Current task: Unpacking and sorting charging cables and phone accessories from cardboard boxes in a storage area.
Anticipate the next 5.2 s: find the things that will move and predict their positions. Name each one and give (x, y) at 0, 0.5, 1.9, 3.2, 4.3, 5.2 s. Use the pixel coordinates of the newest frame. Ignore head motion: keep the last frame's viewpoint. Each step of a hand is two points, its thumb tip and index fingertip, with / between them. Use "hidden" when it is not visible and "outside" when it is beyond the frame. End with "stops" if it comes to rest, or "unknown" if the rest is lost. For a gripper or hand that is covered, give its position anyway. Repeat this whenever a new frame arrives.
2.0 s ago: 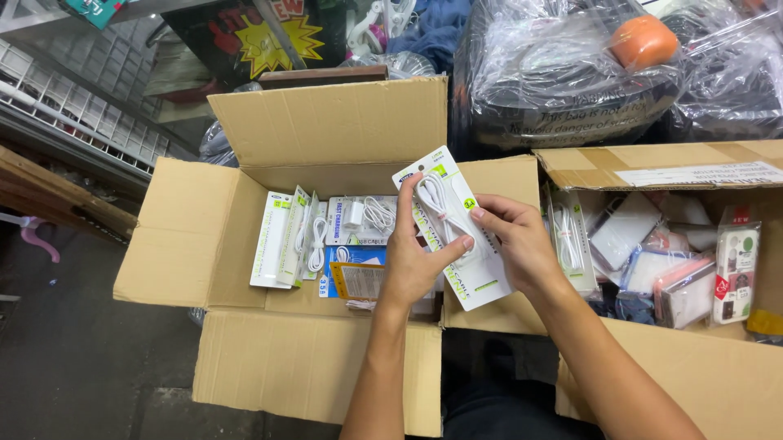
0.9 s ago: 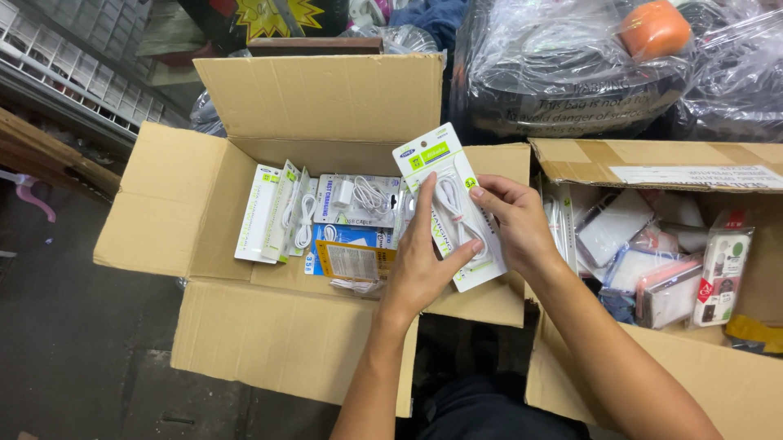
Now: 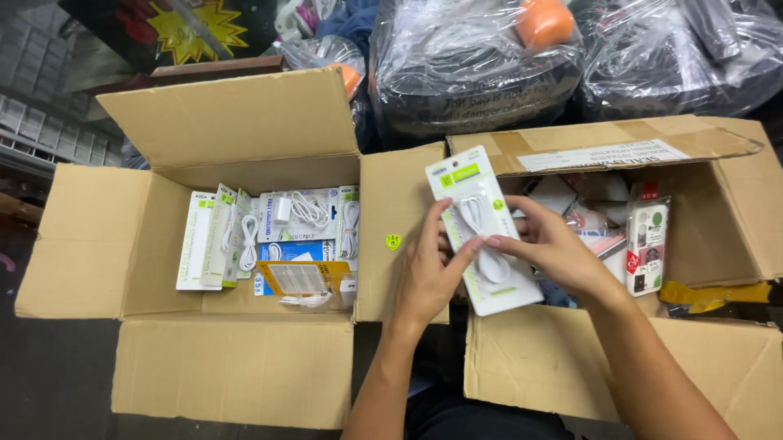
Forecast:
white cable in white-green blister pack: (483, 232) (557, 240) (500, 224) (500, 224) (486, 228) (446, 229)
round lime-green sticker: (393, 242) (393, 242) hidden (378, 245) (404, 229) (362, 208)
left hand: (473, 239)/(445, 195) (466, 241)/(464, 225) (323, 229)/(328, 221) (343, 235)/(342, 227) (401, 231)/(410, 225) (360, 210)/(362, 195)
right hand: (491, 241)/(489, 203) (547, 236)/(560, 209) (348, 261)/(348, 245) (372, 252)/(383, 241) (474, 225)/(489, 214) (475, 235)/(480, 223)

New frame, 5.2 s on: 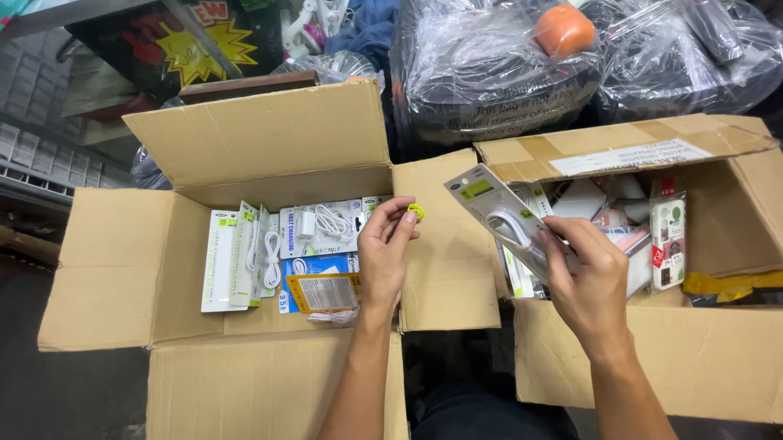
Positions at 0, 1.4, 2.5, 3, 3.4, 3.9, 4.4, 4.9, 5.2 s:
white cable in white-green blister pack: (514, 229) (467, 273) (495, 269) (581, 261) (533, 240) (540, 235) (541, 225) stops
round lime-green sticker: (416, 213) (402, 230) hidden hidden hidden hidden hidden hidden hidden
left hand: (412, 215)/(411, 200) (400, 232)/(397, 215) (424, 232)/(418, 212) (431, 237)/(433, 228) (429, 241)/(431, 232) (425, 245)/(427, 237) (368, 235)/(371, 227) (369, 263)/(369, 260) (370, 245)/(371, 247)
right hand: (543, 233)/(547, 220) (493, 258)/(490, 248) (521, 261)/(514, 252) (605, 247)/(607, 236) (549, 238)/(553, 220) (539, 241)/(549, 229) (468, 252)/(466, 239) (399, 271)/(407, 266) (394, 262)/(406, 262)

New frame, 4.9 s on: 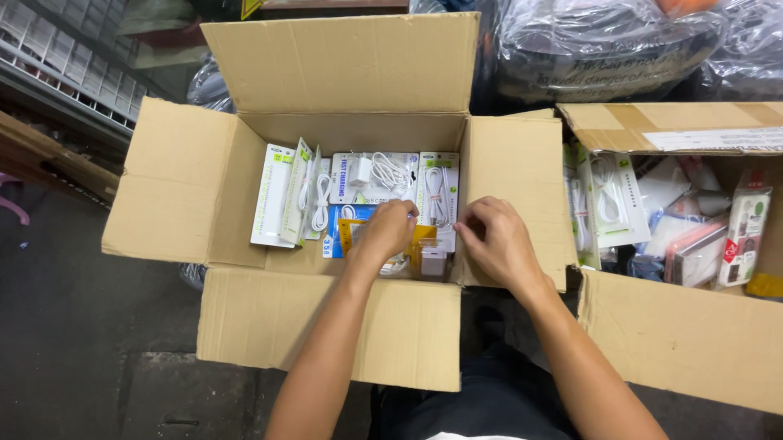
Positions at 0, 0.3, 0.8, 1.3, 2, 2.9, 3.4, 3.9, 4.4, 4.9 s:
white-green cable backing card: (438, 196) (438, 196) (438, 196) (424, 195) (407, 196) (404, 191) (507, 183) (606, 175) (656, 181) (698, 194)
coiled white cable in clear blister: (437, 197) (437, 197) (437, 197) (426, 193) (412, 188) (402, 187) (491, 191) (548, 192) (575, 193) (603, 210)
left hand: (415, 221)/(415, 218) (412, 205)/(411, 208) (431, 216)/(412, 213) (435, 215)/(420, 208) (402, 213)/(403, 210) (388, 215)/(391, 208) (467, 219)/(463, 201) (521, 218)/(529, 188) (578, 225)/(570, 195) (590, 243)/(575, 208)
right hand: (457, 227)/(464, 224) (451, 219)/(462, 220) (445, 217)/(457, 223) (443, 218)/(455, 223) (446, 215)/(458, 223) (457, 209)/(466, 215) (507, 206)/(503, 189) (556, 211)/(551, 198) (582, 213)/(574, 200) (601, 239)/(600, 210)

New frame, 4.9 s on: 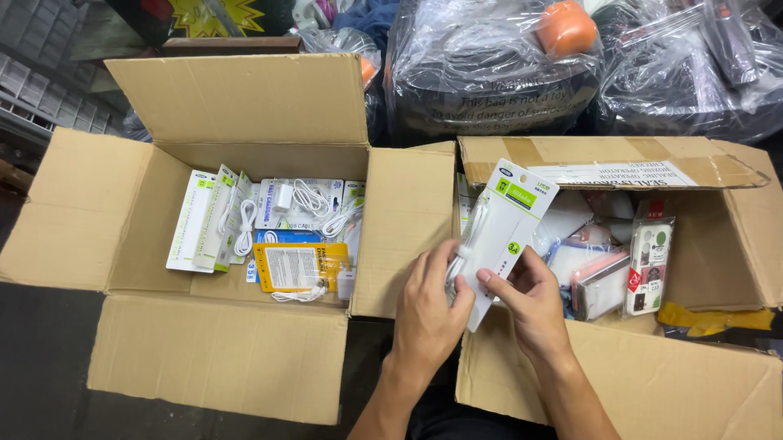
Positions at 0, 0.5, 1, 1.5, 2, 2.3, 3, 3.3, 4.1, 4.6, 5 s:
white-green cable backing card: (503, 240) (511, 234) (478, 274) (487, 277) (480, 281) (477, 285) (486, 285) (488, 288) (483, 264) (478, 231) (478, 236)
coiled white cable in clear blister: (466, 247) (452, 233) (416, 189) (431, 196) (421, 194) (441, 207) (450, 212) (452, 214) (464, 237) (480, 247) (482, 250)
left hand: (466, 277)/(453, 243) (461, 262)/(450, 241) (434, 215)/(422, 188) (452, 225)/(445, 205) (442, 215)/(426, 200) (460, 228)/(449, 212) (472, 236)/(419, 179) (475, 241)/(429, 168) (484, 265)/(440, 191) (500, 283)/(469, 201) (502, 287)/(471, 207)
right hand: (485, 273)/(491, 243) (515, 256)/(507, 241) (487, 282)/(481, 273) (502, 280)/(489, 262) (495, 284)/(483, 264) (499, 286)/(483, 266) (508, 281)/(494, 261) (512, 285)/(494, 265) (500, 250)/(480, 247) (502, 221)/(486, 224) (502, 223)/(486, 225)

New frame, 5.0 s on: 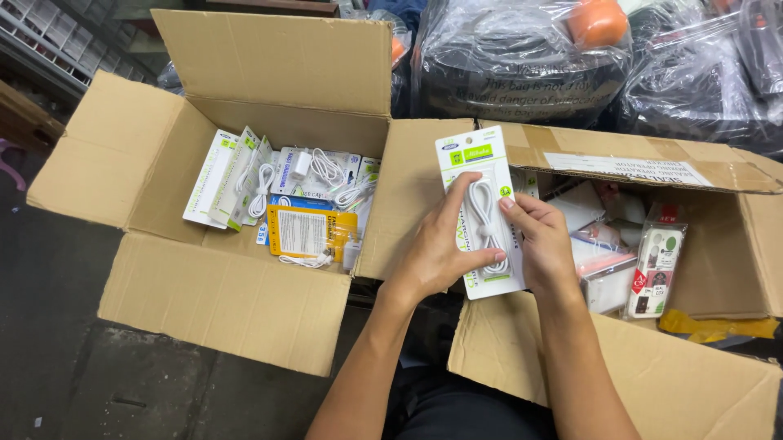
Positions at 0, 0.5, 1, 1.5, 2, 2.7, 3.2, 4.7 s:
white-green cable backing card: (483, 213) (489, 241) (562, 251) (519, 218) (514, 217) (501, 219) stops
coiled white cable in clear blister: (486, 227) (490, 253) (562, 251) (510, 218) (509, 220) (495, 217) stops
coiled white cable in clear blister: (355, 193) (355, 193) (355, 193) (355, 193) (355, 193) (355, 193) (355, 193) (393, 178)
round lime-green sticker: hidden hidden hidden hidden hidden hidden (354, 175) (391, 153)
left hand: (501, 257)/(479, 175) (490, 229)/(453, 175) (473, 222)/(470, 202) (482, 228)/(481, 211) (474, 221)/(476, 205) (339, 198)/(339, 193) (347, 204)/(349, 202) (355, 202)/(362, 200)
right hand: (509, 200)/(492, 202) (494, 267)/(492, 233) (570, 259)/(571, 235) (521, 229)/(542, 181) (496, 222)/(506, 193) (367, 217)/(366, 204) (360, 211)/(363, 203) (378, 180)/(390, 171)

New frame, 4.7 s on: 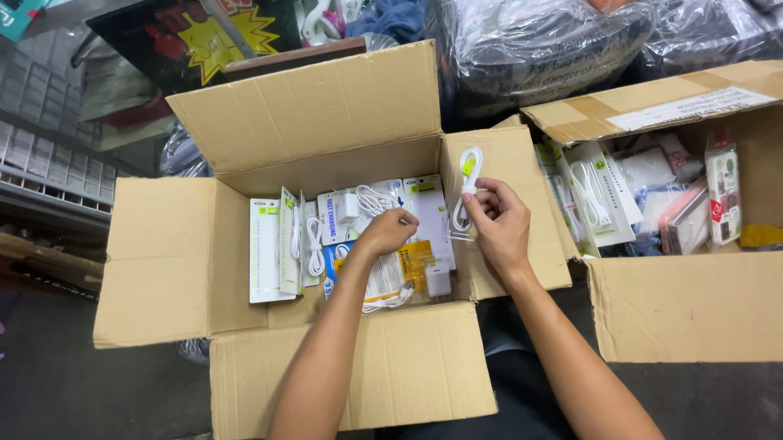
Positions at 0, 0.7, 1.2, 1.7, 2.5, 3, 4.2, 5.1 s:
white-green cable backing card: (428, 221) (433, 216) (424, 216) (388, 194) (502, 217) (549, 217) (574, 210) (541, 199)
coiled white cable in clear blister: (466, 191) (462, 195) (466, 194) (471, 192) (495, 219) (529, 225) (547, 213) (517, 212)
round lime-green sticker: (467, 166) (460, 172) (465, 171) (472, 169) (490, 198) (527, 205) (499, 219) hidden
left hand: (416, 227)/(419, 223) (430, 231)/(416, 218) (417, 214)/(410, 215) (371, 211)/(373, 207) (466, 221)/(454, 197) (528, 219)/(527, 197) (496, 226)/(499, 205) (517, 216)/(503, 201)
right hand: (465, 196)/(470, 184) (460, 201)/(466, 188) (465, 199)/(471, 187) (473, 197)/(476, 185) (506, 223)/(505, 215) (537, 228)/(535, 221) (569, 211)/(562, 207) (535, 216)/(528, 204)

